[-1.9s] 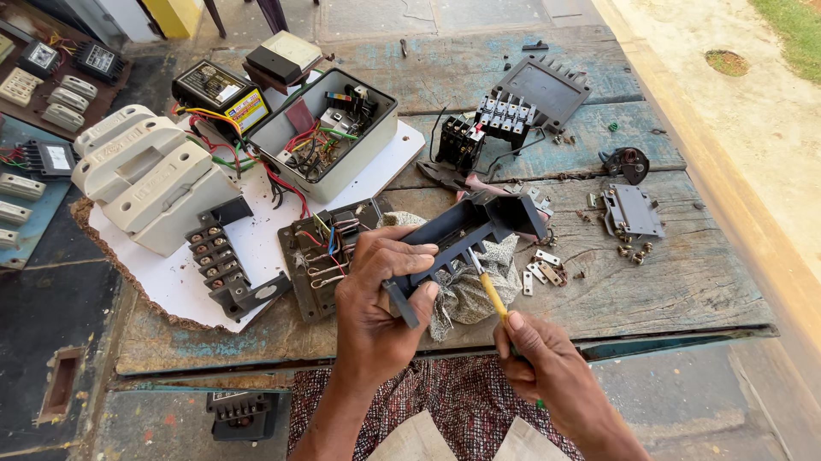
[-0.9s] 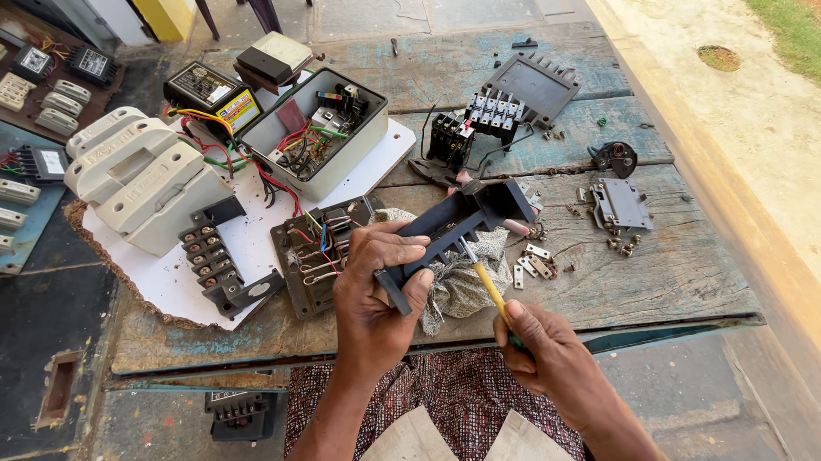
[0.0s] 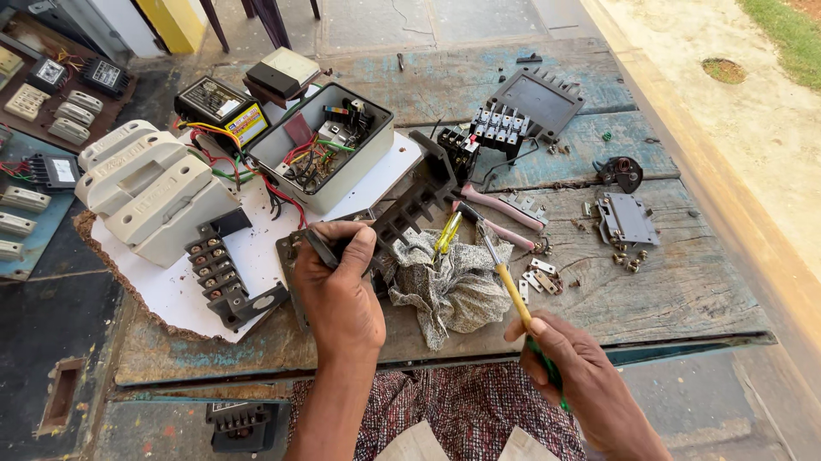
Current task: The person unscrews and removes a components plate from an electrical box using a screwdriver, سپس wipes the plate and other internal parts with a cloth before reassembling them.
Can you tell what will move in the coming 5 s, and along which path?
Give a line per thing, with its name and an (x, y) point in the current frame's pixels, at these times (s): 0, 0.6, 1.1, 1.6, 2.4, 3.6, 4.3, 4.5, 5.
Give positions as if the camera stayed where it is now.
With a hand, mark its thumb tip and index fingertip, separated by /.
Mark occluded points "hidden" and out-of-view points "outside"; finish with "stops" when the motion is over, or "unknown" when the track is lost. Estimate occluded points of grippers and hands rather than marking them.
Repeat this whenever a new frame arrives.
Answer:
black plastic finned terminal housing: (398, 211) (417, 227) (437, 242) (442, 249) (413, 220) (371, 209) (361, 224) (373, 211) (383, 232)
green-handled screwdriver with yellow shaft: (525, 315) (507, 291) (497, 303) (487, 318) (592, 251) (542, 267) stops
grey patterned cloth rag: (446, 282) (446, 282) (446, 282) (446, 282) (446, 282) (410, 258) (350, 217) (428, 201) (390, 242)
left hand: (367, 232)/(355, 232) (393, 247)/(385, 251) (415, 262)/(404, 261) (399, 245)/(391, 248) (374, 227)/(365, 229) (344, 247)/(321, 258) (360, 244)/(335, 256) (356, 248)/(329, 260) (407, 276)/(377, 285)
right hand: (541, 322)/(513, 342) (512, 303)/(513, 289) (512, 302)/(484, 318) (502, 326)/(472, 347) (593, 273)/(605, 257) (456, 263)/(457, 231) (415, 235)/(421, 205) (479, 206)/(490, 186) (437, 223)/(447, 199)

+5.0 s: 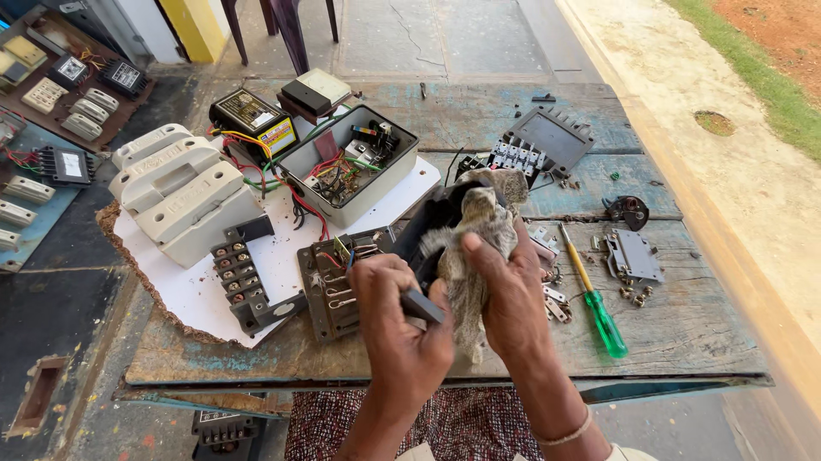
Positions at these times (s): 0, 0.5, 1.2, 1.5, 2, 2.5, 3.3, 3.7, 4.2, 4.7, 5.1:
black plastic finned terminal housing: (423, 239) (464, 248) (425, 252) (441, 247) (446, 271) (437, 273) (423, 274) (418, 262) (451, 172) (432, 181) (446, 187)
grey patterned cloth rag: (471, 250) (509, 222) (591, 230) (453, 276) (464, 246) (453, 254) (466, 251) (519, 312) (562, 331) (558, 329) (554, 336)
left hand: (442, 285)/(415, 291) (445, 292)/(438, 231) (420, 276)/(409, 214) (437, 269)/(424, 229) (432, 279)/(431, 240) (419, 281)/(419, 245) (402, 278)/(405, 247) (401, 272)/(397, 239) (461, 235)/(474, 195) (467, 216)/(465, 198) (493, 212)/(483, 190)
right hand: (475, 235)/(484, 212) (500, 211)/(489, 208) (592, 226)/(593, 198) (469, 300)/(454, 236) (478, 227)/(488, 213) (454, 244)/(472, 234) (467, 237)/(476, 222) (537, 268)/(535, 254) (606, 262)/(596, 291) (602, 269)/(593, 288) (601, 276)/(590, 292)

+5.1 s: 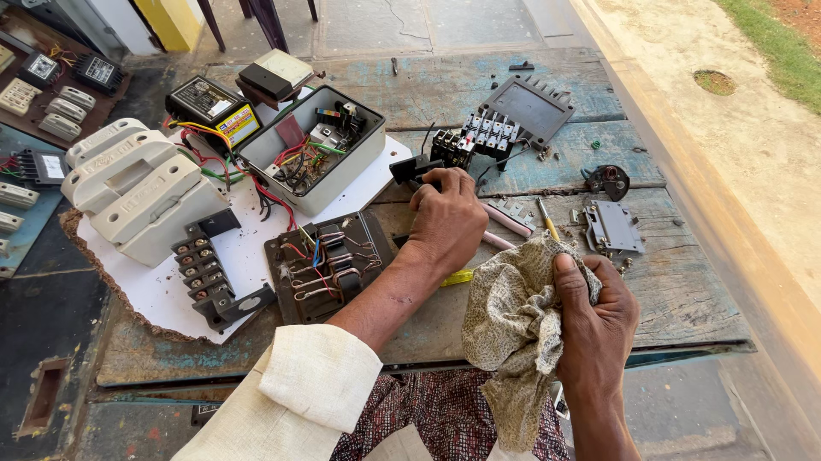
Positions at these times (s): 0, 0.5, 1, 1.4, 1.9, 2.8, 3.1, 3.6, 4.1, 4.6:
black plastic finned terminal housing: (414, 177) (429, 172) (436, 192) stops
grey patterned cloth rag: (517, 323) (494, 325) (461, 300) (505, 295) (448, 286) (481, 276) (506, 264) (462, 267) (459, 263) (440, 242)
black square plate with coils and wires: (328, 265) (328, 265) (328, 265) (328, 265) (352, 269) (395, 309) (397, 309) (386, 306) (384, 309) (367, 306)
left hand: (462, 200)/(452, 178) (476, 209)/(473, 195) (444, 228)/(462, 215) (414, 293)/(387, 239) (379, 310)/(372, 221) (401, 368)/(408, 259) (403, 371)/(411, 259) (401, 354)/(392, 251) (394, 364)/(391, 257) (379, 370)/(388, 253)
right hand: (564, 258)/(555, 276) (548, 257)/(538, 270) (477, 288)/(462, 258) (526, 236)/(523, 233) (457, 307)/(458, 266) (492, 267)/(489, 251) (519, 245)/(517, 237) (466, 267)/(461, 251) (466, 256)/(460, 239) (444, 231)/(434, 207)

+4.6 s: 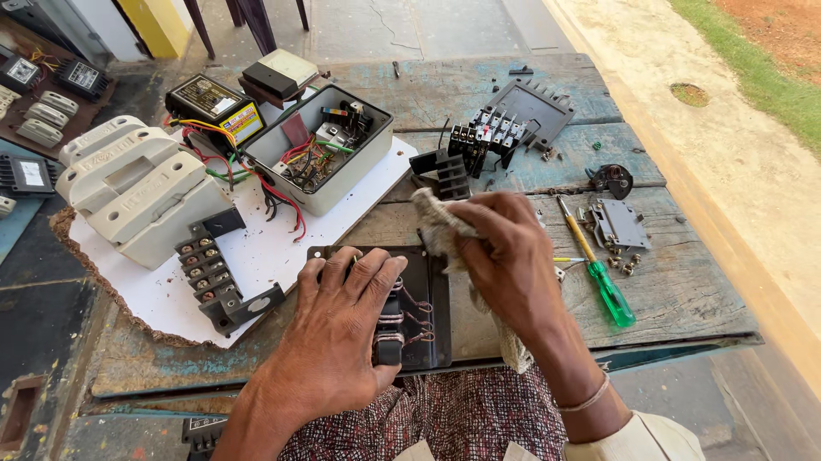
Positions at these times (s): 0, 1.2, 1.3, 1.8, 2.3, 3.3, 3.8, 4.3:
grey patterned cloth rag: (452, 243) (418, 247) (421, 255) (482, 250) (748, 251) (820, 280) outside outside
black square plate with coils and wires: (382, 309) (363, 271) (365, 261) (435, 199) (713, 197) outside outside outside
left hand: (392, 374)/(401, 254) (409, 318)/(367, 210) (410, 308)/(361, 204) (445, 252)/(403, 151) (601, 262)/(594, 148) (768, 294)/(769, 202) (762, 251)/(763, 263) (735, 235)/(739, 248)
right hand: (455, 232)/(445, 208) (450, 272)/(431, 191) (458, 283)/(446, 200) (502, 264)/(502, 165) (820, 223)/outside (810, 287)/outside outside (803, 319)/(810, 297)

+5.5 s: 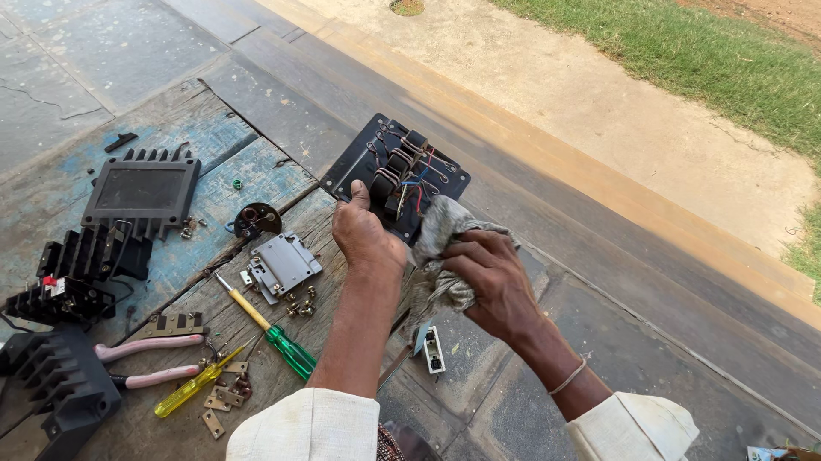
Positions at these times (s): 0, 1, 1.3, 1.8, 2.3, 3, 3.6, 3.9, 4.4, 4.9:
grey patterned cloth rag: (443, 254) (429, 250) (464, 221) (462, 206) (489, 234) (431, 267) (454, 221) (461, 219) (512, 237) (458, 264)
black square plate with coils and wires: (396, 175) (397, 175) (404, 179) (398, 182) (388, 181) (386, 181) (388, 196) (386, 198) (376, 196) (378, 206)
left hand: (354, 183)/(366, 184) (353, 187)/(368, 182) (361, 187)/(371, 183) (359, 194)/(368, 183) (339, 195)/(351, 184) (335, 200)/(349, 190) (351, 214)/(359, 202) (341, 212)/(354, 203) (319, 207)/(332, 198) (332, 202)/(342, 193)
right hand: (445, 284)/(447, 260) (419, 265)/(420, 238) (457, 203)/(475, 180) (465, 187)/(484, 177) (486, 221)/(527, 204) (412, 251)/(413, 228) (446, 222)/(447, 199) (449, 207)/(450, 188) (518, 187)/(519, 175) (412, 212)/(418, 193)

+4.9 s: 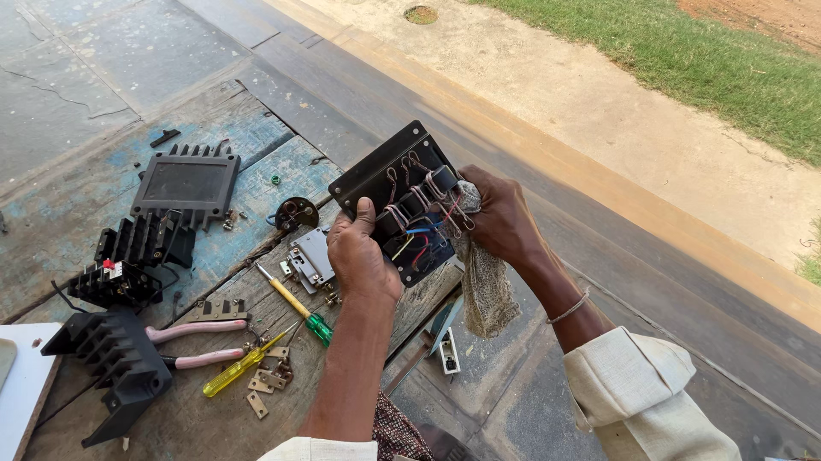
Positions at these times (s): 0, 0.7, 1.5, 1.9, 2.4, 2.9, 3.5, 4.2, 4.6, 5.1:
grey patterned cloth rag: (481, 262) (454, 283) (464, 257) (458, 291) (426, 293) (449, 255) (474, 269) (509, 245) (477, 267) (508, 235)
black square plate with coils and wires: (405, 205) (389, 193) (381, 193) (380, 193) (383, 191) (385, 214) (393, 227) (398, 218) (385, 219) (398, 214)
left hand: (362, 199)/(370, 192) (338, 207)/(346, 193) (330, 208)/(337, 197) (327, 205)/(336, 197) (333, 210)/(338, 196) (338, 216)/(348, 207) (347, 222)/(356, 217) (351, 205)/(360, 202) (339, 204)/(345, 197) (344, 213)/(352, 206)
right hand: (438, 211)/(444, 193) (417, 261)/(439, 222) (452, 225)/(459, 202) (461, 281)/(447, 259) (435, 298)/(409, 279) (461, 200)/(457, 193) (459, 223)/(461, 228) (508, 187)/(504, 191) (456, 236)/(453, 229) (543, 191)/(556, 169)

